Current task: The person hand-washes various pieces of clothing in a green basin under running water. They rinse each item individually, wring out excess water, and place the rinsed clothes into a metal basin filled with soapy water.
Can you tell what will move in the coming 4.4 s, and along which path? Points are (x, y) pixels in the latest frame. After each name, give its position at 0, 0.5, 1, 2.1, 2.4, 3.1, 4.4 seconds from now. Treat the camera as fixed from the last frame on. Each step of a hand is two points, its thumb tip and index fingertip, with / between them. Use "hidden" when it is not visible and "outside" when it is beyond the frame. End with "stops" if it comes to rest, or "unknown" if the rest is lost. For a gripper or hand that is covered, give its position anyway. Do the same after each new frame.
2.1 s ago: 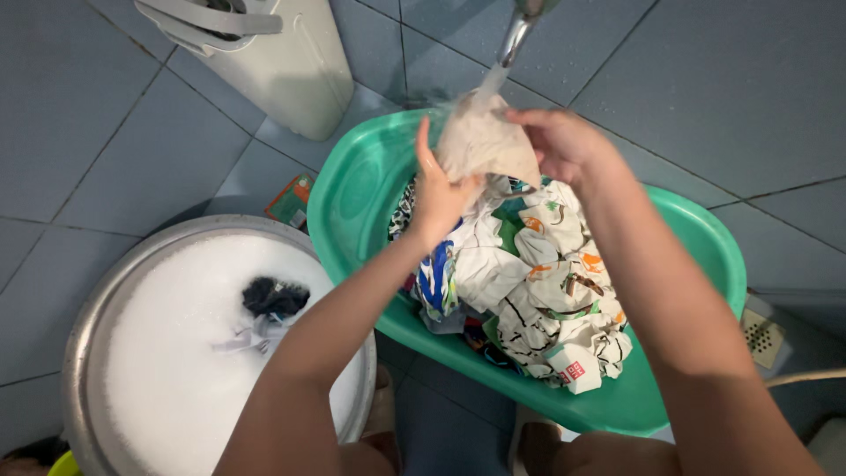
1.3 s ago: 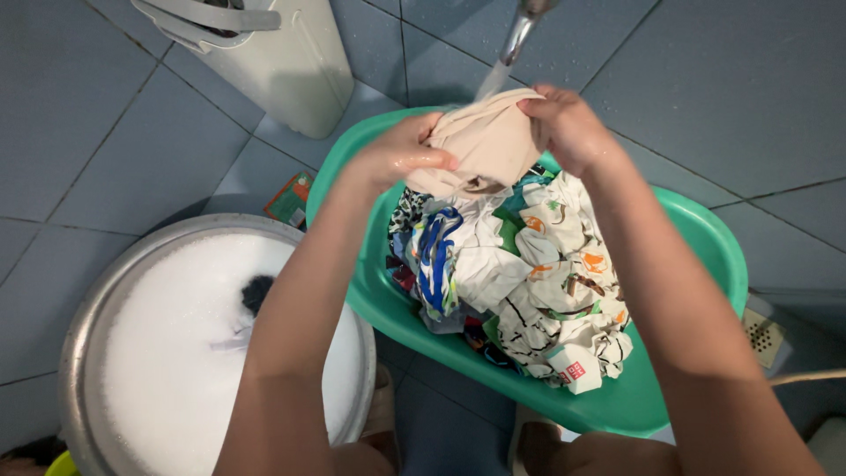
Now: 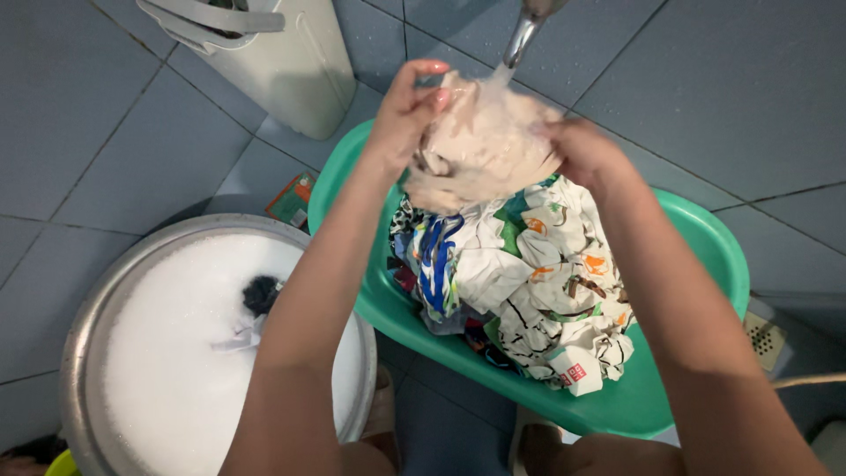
beige underwear: (481, 145) (474, 179) (473, 163) (442, 148) (435, 132) (480, 126) (473, 128)
left hand: (448, 94)/(444, 68) (477, 139)/(459, 122) (450, 137)/(446, 148) (413, 96)/(397, 89) (384, 95)/(400, 91) (410, 132)/(422, 101) (486, 153)/(474, 108)
right hand: (533, 124)/(526, 126) (495, 119)/(502, 116) (548, 87)/(562, 74) (522, 145)/(519, 136) (552, 162)/(568, 145) (553, 88)/(549, 76) (474, 135)/(485, 101)

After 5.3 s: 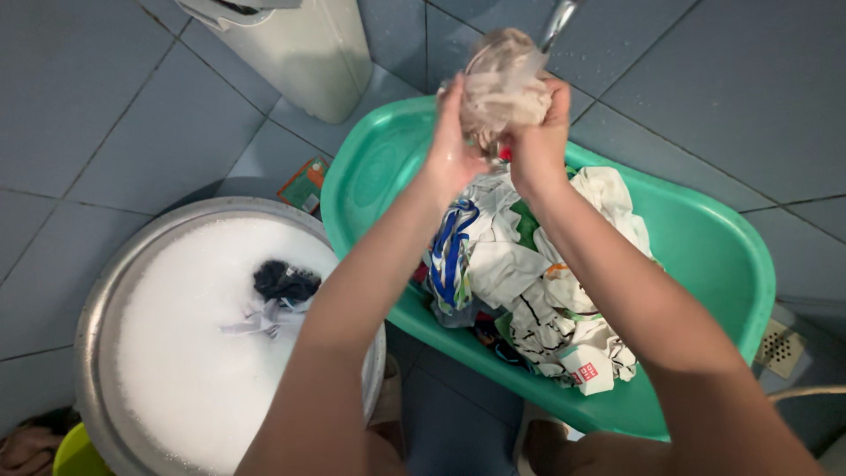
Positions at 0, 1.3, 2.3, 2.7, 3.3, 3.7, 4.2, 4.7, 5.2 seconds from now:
beige underwear: (504, 87) (471, 161) (292, 329) stops
blue-trimmed patterned underwear: (452, 255) (452, 255) (497, 153) (513, 154) (484, 155) (500, 128) (490, 129) (500, 138) (436, 206)
left hand: (457, 77)/(473, 87) (477, 117)/(474, 127) (487, 158)/(477, 138) (449, 159)/(452, 146) (479, 148)/(478, 134) (495, 120)/(493, 105) (493, 96)/(481, 96) (523, 124)/(516, 106) (424, 177)/(434, 207)
right hand: (504, 116)/(530, 89) (503, 136)/(476, 150) (501, 111)/(506, 101) (581, 123)/(576, 120) (491, 138)/(494, 135) (506, 160)/(524, 94) (477, 157)/(479, 132) (485, 185)/(481, 158) (518, 286)/(515, 250)

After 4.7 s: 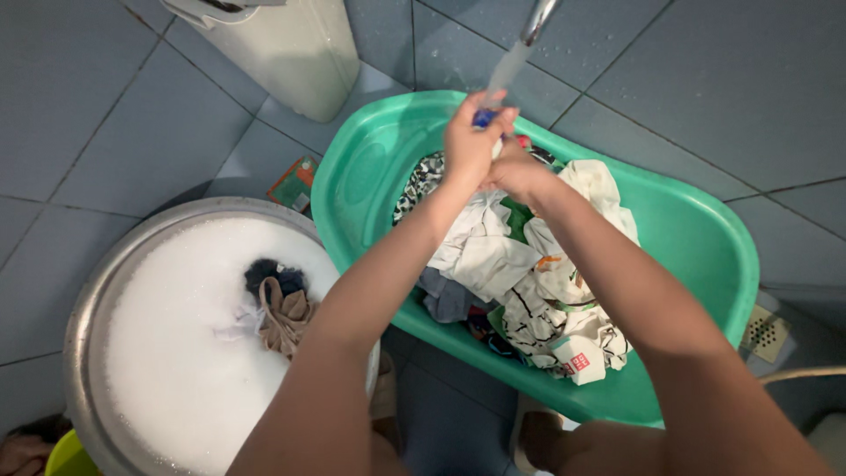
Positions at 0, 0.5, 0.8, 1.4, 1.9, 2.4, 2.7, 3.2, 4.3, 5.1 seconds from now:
blue-trimmed patterned underwear: (488, 127) (425, 196) (386, 238) (332, 298) stops
cream animal-print garment: (558, 268) (558, 268) (588, 278) (553, 138) (481, 125) (478, 126) (459, 132) (479, 145) (457, 149) (475, 143)
left hand: (510, 112)/(503, 95) (412, 168)/(423, 197) (360, 276)/(357, 269) (499, 102)/(483, 116) (465, 82)/(469, 72) (468, 115)/(447, 81) (490, 97)/(478, 63) (469, 88)/(467, 84) (491, 73)/(480, 63) (479, 76)/(478, 77)
right hand: (474, 175)/(470, 148) (508, 275)/(505, 240) (571, 274)/(567, 255) (644, 41)/(635, 44) (483, 118)/(485, 119) (476, 92)/(474, 72) (493, 99)/(484, 77) (482, 97)/(467, 87) (483, 69)/(470, 62) (488, 76)/(475, 65)

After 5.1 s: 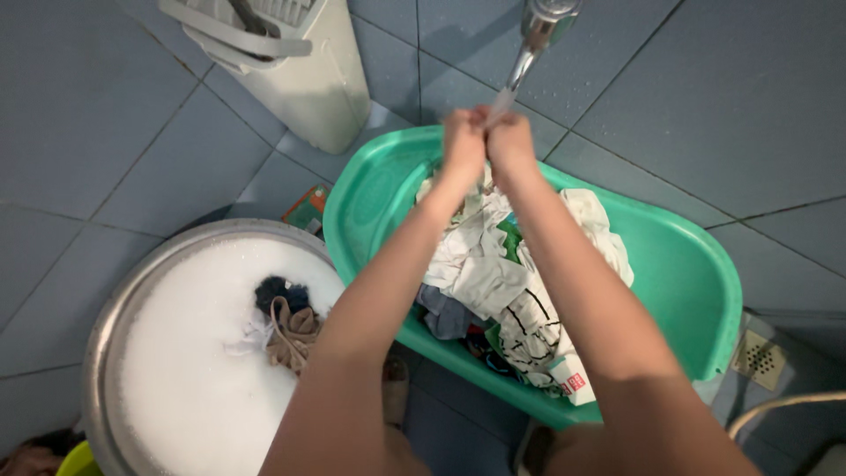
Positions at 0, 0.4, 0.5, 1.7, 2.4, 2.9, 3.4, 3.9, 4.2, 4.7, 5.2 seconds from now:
cream animal-print garment: (473, 178) (456, 179) (460, 178) (466, 121) (478, 149) (430, 200) (270, 291) stops
white shirt with orange graphic: (473, 264) (473, 264) (473, 264) (473, 264) (473, 264) (473, 264) (460, 256) (496, 159) (459, 164) (448, 152) (445, 161)
left hand: (479, 117)/(479, 118) (401, 167)/(396, 160) (407, 156)/(404, 155) (428, 103)/(472, 106) (454, 116)/(474, 126) (440, 171)/(451, 180) (371, 247)/(369, 228) (462, 168)/(453, 161) (451, 100)/(464, 108) (472, 87)/(477, 74) (415, 84)/(402, 80)
right hand: (486, 119)/(475, 109) (520, 146)/(517, 140) (524, 146)/(526, 140) (481, 146)/(471, 119) (481, 126)/(484, 122) (425, 193)/(440, 180) (462, 266)/(475, 251) (559, 77)/(555, 82) (475, 204)/(500, 187) (477, 175)/(482, 126) (502, 147)/(516, 146)

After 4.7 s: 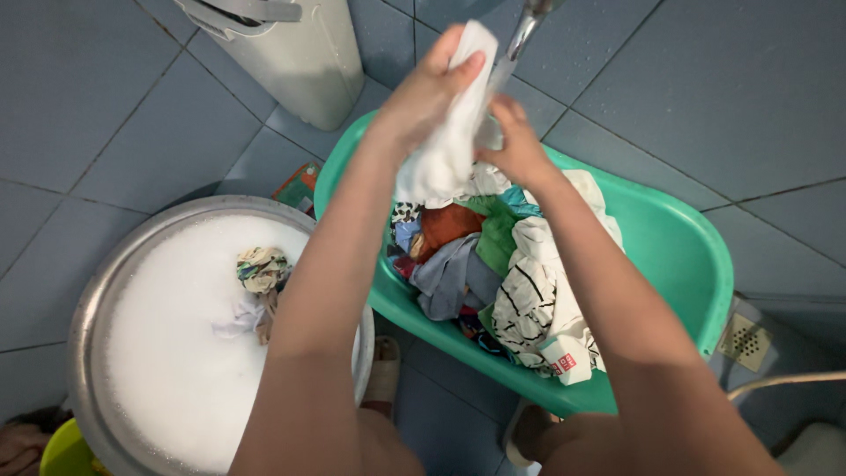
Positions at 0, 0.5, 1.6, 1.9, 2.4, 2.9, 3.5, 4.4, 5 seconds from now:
white shirt with orange graphic: (452, 126) (448, 137) (473, 166) (468, 163) (452, 156) (451, 147) (468, 159) (517, 102) (474, 160)
left hand: (479, 56)/(484, 43) (418, 55)/(404, 51) (477, 119)/(476, 92) (467, 116)/(462, 106) (458, 87)/(453, 73) (448, 127)/(447, 116) (486, 92)/(487, 91) (433, 131)/(439, 63) (475, 124)/(469, 109)
right hand: (479, 154)/(486, 102) (505, 124)/(519, 125) (477, 94)/(481, 94) (480, 119)/(490, 95) (472, 162)/(468, 154) (466, 123)/(458, 106) (489, 108)/(481, 100) (631, 50)/(628, 38) (478, 112)/(470, 105)

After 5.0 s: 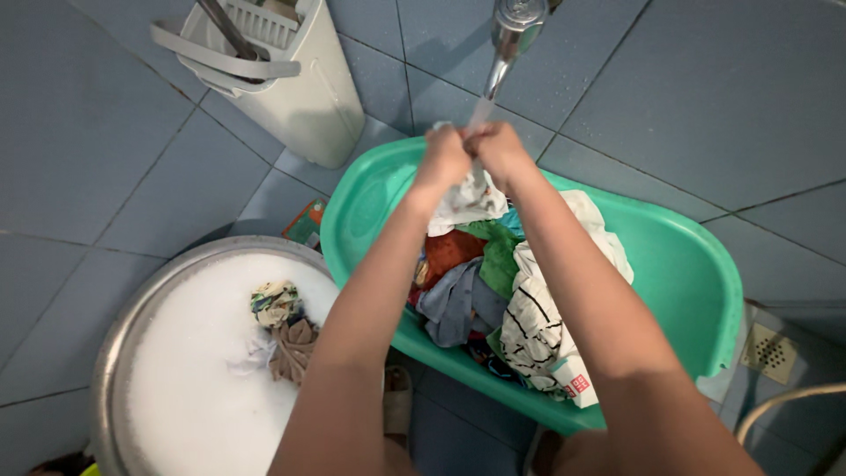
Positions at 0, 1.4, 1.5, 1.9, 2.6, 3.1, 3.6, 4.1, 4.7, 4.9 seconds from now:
white shirt with orange graphic: (467, 189) (422, 141) (435, 147) (456, 137) (441, 139) (405, 200) (260, 313) stops
small white garment: (460, 213) (460, 213) (460, 213) (460, 213) (460, 213) (460, 213) (460, 213) (474, 201) (445, 156) (442, 163)
left hand: (466, 155)/(459, 141) (362, 176)/(350, 159) (436, 198)/(390, 146) (442, 138)/(421, 117) (426, 130)/(434, 117) (414, 177)/(417, 181) (388, 230)/(387, 231) (445, 209)/(438, 199) (445, 109)/(439, 85) (432, 111)/(425, 97)
right hand: (466, 145)/(458, 138) (468, 140)/(469, 106) (465, 141)/(457, 113) (514, 137)/(496, 120) (475, 127)/(480, 120) (432, 191)/(432, 181) (463, 160)/(455, 150) (466, 160)/(459, 158) (451, 174)/(462, 179) (443, 183)/(444, 170)

